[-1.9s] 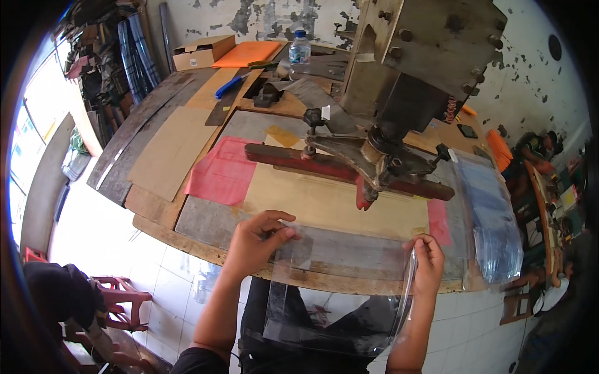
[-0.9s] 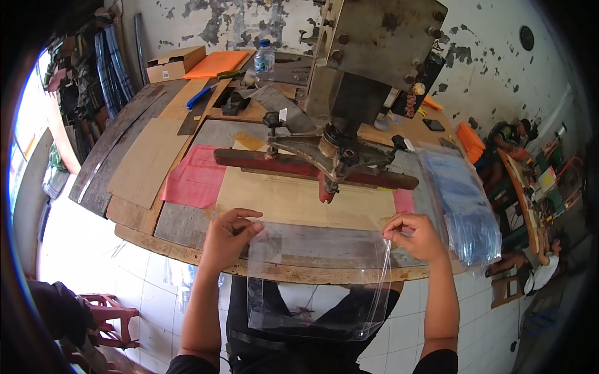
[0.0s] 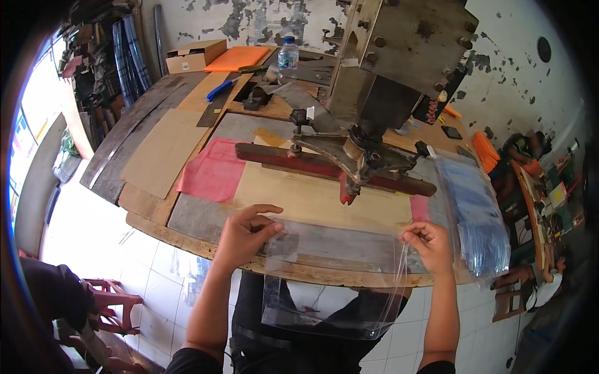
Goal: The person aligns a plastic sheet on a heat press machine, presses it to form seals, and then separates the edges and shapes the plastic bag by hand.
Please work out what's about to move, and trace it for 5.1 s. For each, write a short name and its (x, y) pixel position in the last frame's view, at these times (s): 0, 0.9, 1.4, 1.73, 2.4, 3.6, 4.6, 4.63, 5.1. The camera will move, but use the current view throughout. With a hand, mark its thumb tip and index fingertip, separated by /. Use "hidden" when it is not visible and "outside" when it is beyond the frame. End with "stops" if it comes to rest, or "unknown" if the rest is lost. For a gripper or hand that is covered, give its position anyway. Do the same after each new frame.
clear plastic bag: (332, 281) (334, 281) (334, 279) (333, 280) (328, 286) (331, 286) (332, 259) stops
left hand: (280, 225)/(279, 214) (279, 224)/(280, 214) (277, 223)/(277, 213) (277, 222)/(276, 212) (266, 246)/(265, 246) (246, 264)/(244, 266) (287, 195)/(280, 195) (287, 195)/(279, 194) (282, 193)/(282, 188)
right hand: (406, 235)/(404, 231) (406, 234)/(406, 227) (409, 234)/(408, 222) (408, 240)/(406, 230) (402, 265)/(400, 264) (415, 277)/(415, 276) (390, 209)/(389, 207) stops

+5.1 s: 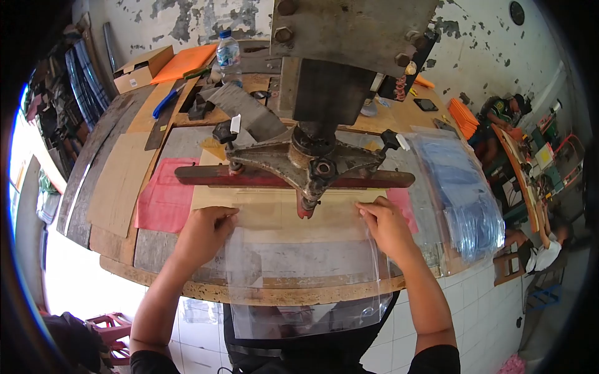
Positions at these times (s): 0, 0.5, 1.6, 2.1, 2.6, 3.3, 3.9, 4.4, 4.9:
clear plastic bag: (305, 271) (307, 262) stops
left hand: (233, 216)/(233, 209) (240, 205)/(239, 200) (238, 206)/(240, 198) (235, 209)/(238, 199) (236, 208)/(240, 197) (235, 207)/(241, 197) (218, 266)/(218, 253) (209, 261)/(210, 258) (208, 259)/(208, 256)
right hand: (364, 213)/(359, 206) (367, 204)/(364, 197) (366, 201)/(363, 194) (367, 202)/(363, 194) (368, 201)/(366, 195) (371, 205)/(369, 200) (389, 248)/(389, 233) stops

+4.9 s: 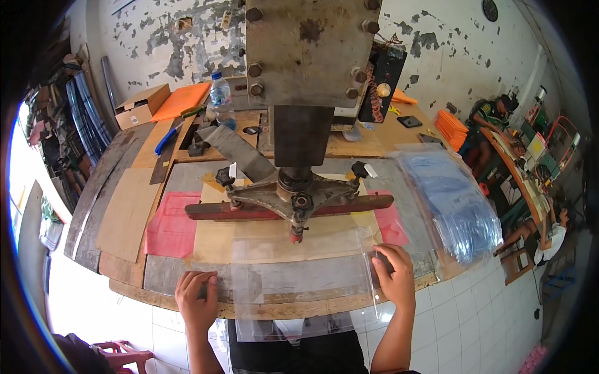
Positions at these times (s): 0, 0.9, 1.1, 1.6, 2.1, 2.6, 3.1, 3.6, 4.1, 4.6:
clear plastic bag: (304, 278) (304, 278) (304, 278) (304, 278) (304, 278) (304, 278) (304, 278) (303, 275) (299, 281) (307, 299)

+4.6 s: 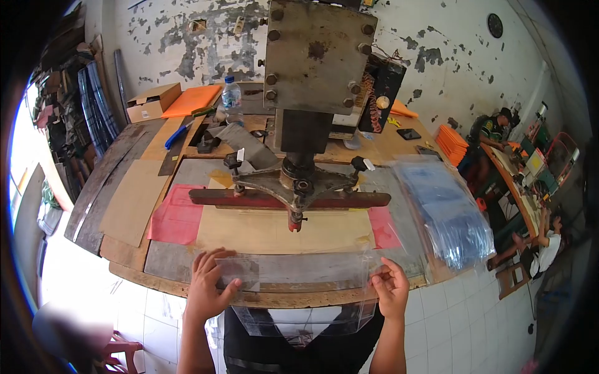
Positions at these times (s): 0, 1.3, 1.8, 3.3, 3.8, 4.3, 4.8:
left hand: (241, 280)/(232, 267) (230, 263)/(224, 256) (230, 265)/(228, 248) (231, 266)/(209, 229) (230, 265)/(217, 235) stops
right hand: (374, 277)/(381, 257) (358, 263)/(360, 251) (359, 262)/(361, 250) (360, 261)/(362, 248) (359, 262)/(361, 250) (359, 264)/(361, 251) (361, 265)/(365, 252)

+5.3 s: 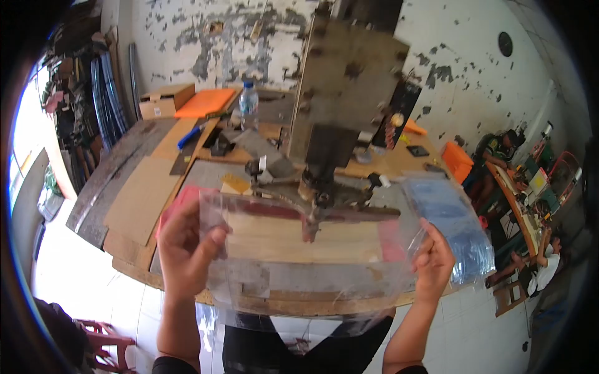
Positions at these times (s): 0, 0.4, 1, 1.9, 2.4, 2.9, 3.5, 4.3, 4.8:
clear plastic bag: (309, 266) (332, 185) (328, 176) (310, 191) (307, 186) (294, 190) (298, 191) (304, 185) (302, 187)
left hand: (220, 231)/(204, 193) (180, 84)/(170, 76) (194, 98)/(184, 83) (188, 105)/(189, 118) (197, 111)/(195, 117) (254, 134)/(251, 114) (252, 125)/(255, 117) (233, 108)/(231, 97) (233, 103)/(231, 96)
right hand: (421, 249)/(424, 228) (481, 151)/(483, 139) (454, 157)/(463, 129) (435, 146)/(443, 137) (427, 145)/(431, 130) (395, 139)/(405, 121) (404, 140)/(413, 121) (436, 134)/(438, 117) (434, 136)/(431, 120)

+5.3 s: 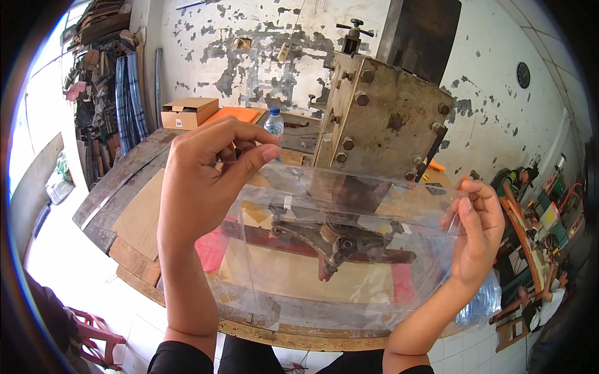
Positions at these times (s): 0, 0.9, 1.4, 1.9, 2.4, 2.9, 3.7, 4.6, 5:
clear plastic bag: (335, 246) (329, 261) (344, 269) (363, 261) (344, 245) (277, 220) (323, 235) (361, 241) (378, 267)
left hand: (271, 150)/(264, 143) (269, 158)/(265, 151) (273, 163)/(271, 159) (288, 191)/(278, 164) (252, 169)/(238, 157) (236, 157)/(225, 153) (247, 153)/(234, 152) (235, 199)/(230, 168) (345, 310)/(355, 214)
right hand: (464, 200)/(463, 181) (467, 209)/(469, 189) (472, 212)/(476, 190) (473, 208)/(476, 190) (454, 200)/(457, 184) (433, 200)/(440, 187) (456, 206)/(463, 188) (430, 250)/(446, 190) (411, 283)/(437, 220)

